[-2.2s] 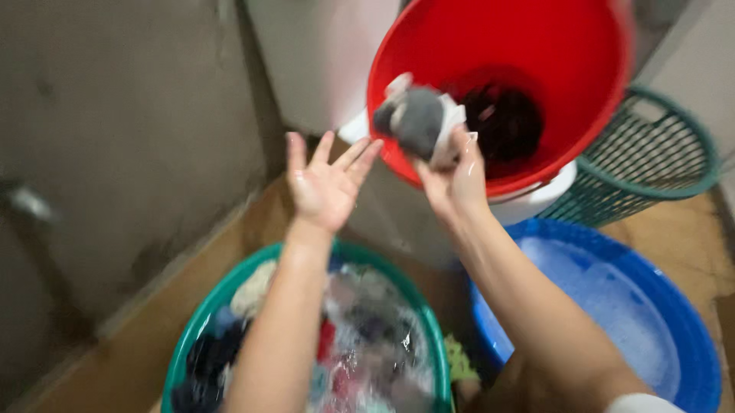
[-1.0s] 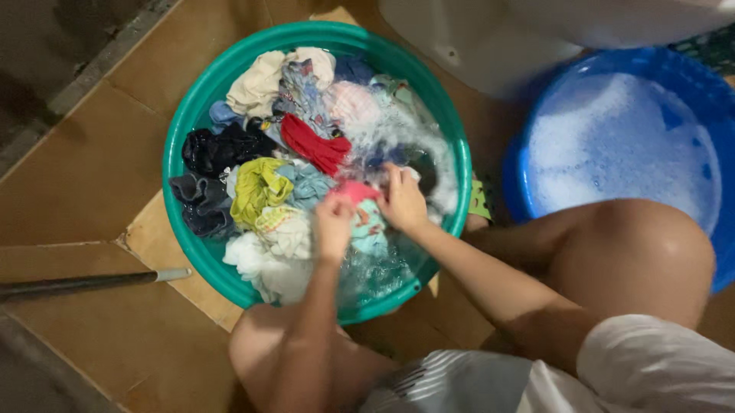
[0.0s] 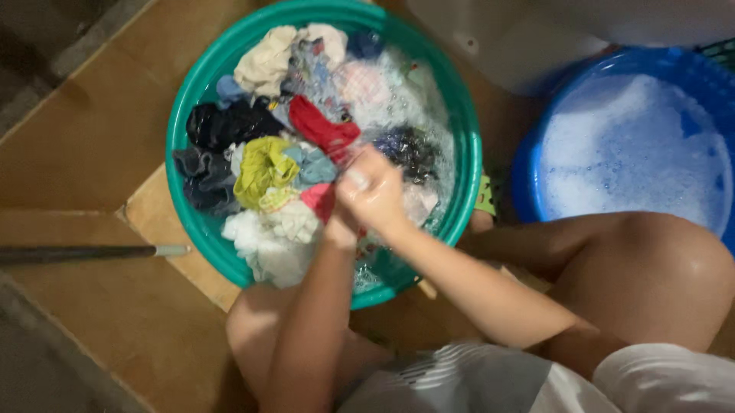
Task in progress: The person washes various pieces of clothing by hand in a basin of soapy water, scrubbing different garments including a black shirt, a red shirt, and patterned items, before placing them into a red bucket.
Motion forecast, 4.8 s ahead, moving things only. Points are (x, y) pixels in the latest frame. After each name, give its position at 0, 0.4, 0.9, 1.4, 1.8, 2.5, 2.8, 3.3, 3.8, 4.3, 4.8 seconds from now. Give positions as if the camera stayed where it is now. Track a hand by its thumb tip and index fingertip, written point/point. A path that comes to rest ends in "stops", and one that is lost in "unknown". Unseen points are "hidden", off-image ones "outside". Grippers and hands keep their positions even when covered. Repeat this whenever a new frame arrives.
pale pinkish-white garment: (358, 180) (377, 181) (394, 154) (382, 151) (378, 165) (387, 172) (494, 18) outside outside hidden hidden
black shirt: (413, 153) (413, 153) (413, 153) (413, 153) (413, 153) (413, 153) (413, 153) (413, 153) (379, 188) (403, 189) (403, 181)
left hand: (352, 163)/(366, 151) (362, 188)/(354, 179) (382, 166)/(364, 133) (372, 130)/(364, 121) (370, 116)/(394, 107) (403, 165)/(402, 172) outside (371, 4)/outside (369, 210)/(345, 165) (359, 172)/(356, 168) (383, 204)/(371, 185)
right hand: (345, 185)/(353, 183) (408, 160)/(413, 167) (426, 128)/(412, 137) (414, 124)/(398, 131) (365, 172)/(353, 141) (360, 238)/(349, 229) (514, 15)/outside (477, 10)/outside (379, 191)/(371, 173) (399, 136)/(397, 130) (400, 158)/(390, 127)

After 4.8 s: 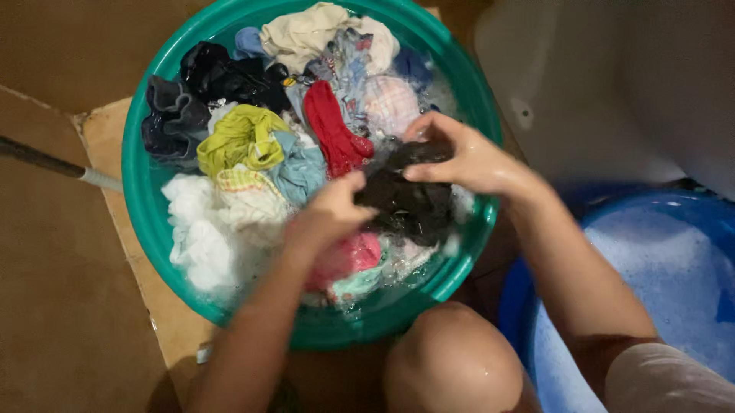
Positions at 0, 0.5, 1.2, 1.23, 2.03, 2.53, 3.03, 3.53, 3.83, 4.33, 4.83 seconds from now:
black shirt: (411, 193) (374, 200) (354, 188) (357, 192) (381, 197) (390, 184) (408, 195) (392, 188) (387, 189) (435, 139) (384, 118)
left hand: (379, 212)/(372, 190) (363, 206)/(346, 197) (358, 160)/(358, 136) (365, 166)/(365, 138) (386, 222)/(385, 171) (321, 105)/(327, 103) (380, 186)/(372, 166) (380, 124)/(399, 124) (371, 179)/(363, 138) (398, 183)/(375, 132) (351, 114)/(353, 70)
right hand: (417, 167)/(416, 134) (391, 188)/(383, 158) (384, 180)/(373, 158) (388, 173)/(380, 156) (400, 185)/(392, 175) (478, 110)/(474, 110) (461, 143)/(457, 142) (388, 135)/(403, 132) (425, 158)/(431, 148) (504, 120)/(493, 111) (445, 89)/(409, 94)

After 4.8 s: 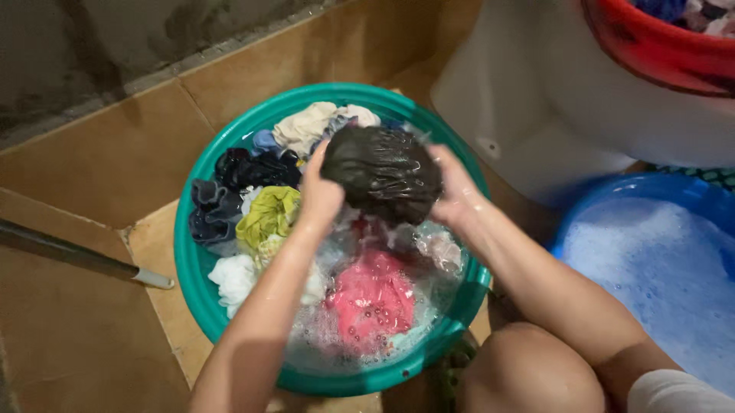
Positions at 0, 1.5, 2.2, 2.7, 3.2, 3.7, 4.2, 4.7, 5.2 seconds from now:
black shirt: (381, 172) (371, 187) (374, 249) outside outside stops
bright pink garment: (372, 298) (372, 298) (372, 298) (372, 298) (368, 305) (366, 309) (342, 244) (387, 167) (381, 158)
left hand: (355, 175)/(349, 143) (357, 149)/(374, 154) (386, 228)/(377, 224) outside (369, 18)/(406, 26) (311, 144)/(320, 151) (360, 199)/(360, 213) (386, 211)/(390, 192) (355, 128)/(372, 125)
right hand: (424, 141)/(396, 150) (377, 193)/(381, 174) (354, 303)/(344, 293) (490, 44)/outside outside (365, 290)/(357, 278) (371, 223)/(371, 220) (402, 141)/(391, 150) (367, 144)/(375, 154)

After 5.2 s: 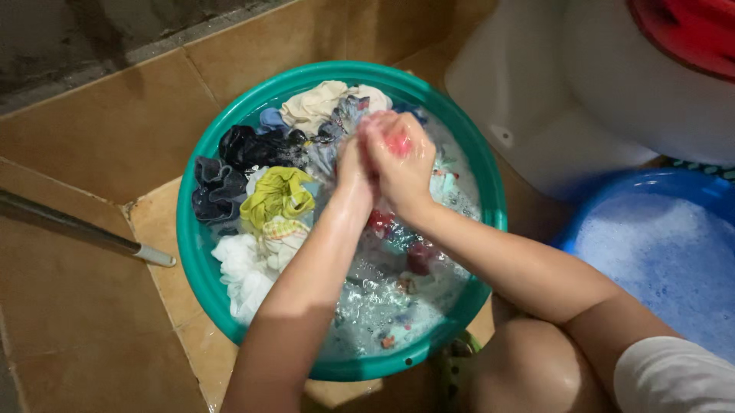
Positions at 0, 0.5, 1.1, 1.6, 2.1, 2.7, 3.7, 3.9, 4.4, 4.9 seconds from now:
bright pink garment: (394, 142) (376, 176) outside hidden hidden hidden hidden hidden hidden hidden
pale pink checked garment: (401, 152) (401, 152) (401, 152) (401, 152) (382, 154) (408, 223) (397, 190) (387, 135) (389, 104) (394, 126)
left hand: (362, 112)/(380, 110) (363, 138)/(377, 151) outside outside (348, 149)/(357, 152) (398, 210)/(397, 197) (380, 162)/(393, 172) (362, 129)/(387, 125) (406, 116)/(372, 89) (363, 114)/(380, 121)
right hand: (375, 129)/(383, 140) (353, 167)/(361, 172) outside (451, 0)/outside (383, 158)/(384, 162) (400, 199)/(395, 182) (400, 158)/(400, 154) (395, 113)/(391, 110) (393, 97)/(376, 92) (392, 109)/(389, 126)

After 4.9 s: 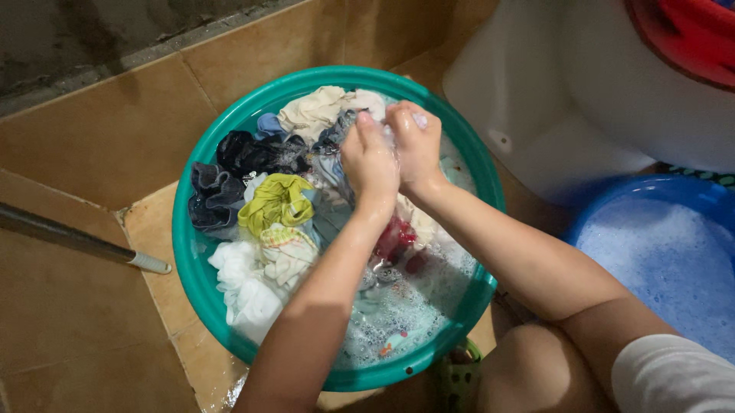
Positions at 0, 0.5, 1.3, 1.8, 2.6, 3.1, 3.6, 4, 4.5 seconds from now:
pale pink checked garment: (393, 128) (397, 129) outside stops
small cream garment: (416, 220) (416, 220) (416, 220) (404, 175) (404, 186) (402, 191) (406, 147) (401, 140) (405, 134)
left hand: (364, 115)/(380, 123) (371, 94)/(365, 109) outside (357, 162)/(363, 168) (383, 177)/(389, 186) (379, 183)/(369, 187) (397, 188)/(380, 155) (397, 136)/(372, 117) (354, 121)/(371, 124)
right hand: (393, 110)/(390, 128) (400, 123)/(382, 114) (485, 12)/outside (403, 138)/(396, 144) (394, 167)/(394, 172) (410, 175)/(418, 169) (428, 136)/(424, 137) (405, 110)/(380, 117) (395, 110)/(399, 145)

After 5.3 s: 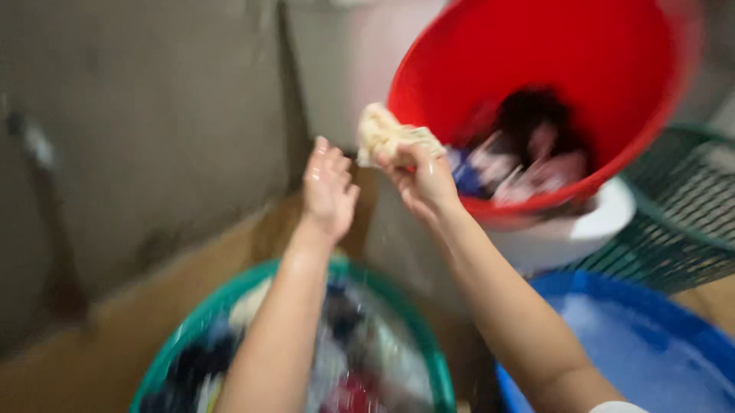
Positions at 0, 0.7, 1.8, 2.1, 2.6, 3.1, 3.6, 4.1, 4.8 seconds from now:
red shirt: (358, 392) (356, 394) (340, 362) (313, 360) (319, 388) (314, 373) (334, 351) (318, 337) (341, 380)
left hand: (317, 149)/(334, 151) (310, 295)/(311, 299) (348, 395)/(332, 354) (299, 360)/(302, 354) (352, 399)/(336, 365) (308, 362)/(302, 358) (351, 383)/(325, 360) (325, 319)/(321, 312) (361, 401)/(366, 396)
right hand: (401, 152)/(401, 139) (363, 367)/(363, 363) (357, 322)/(354, 326) (357, 300)/(360, 302) (362, 386)/(355, 379) (353, 327)/(347, 325) (369, 311)/(363, 317) (346, 296)/(335, 303) outside

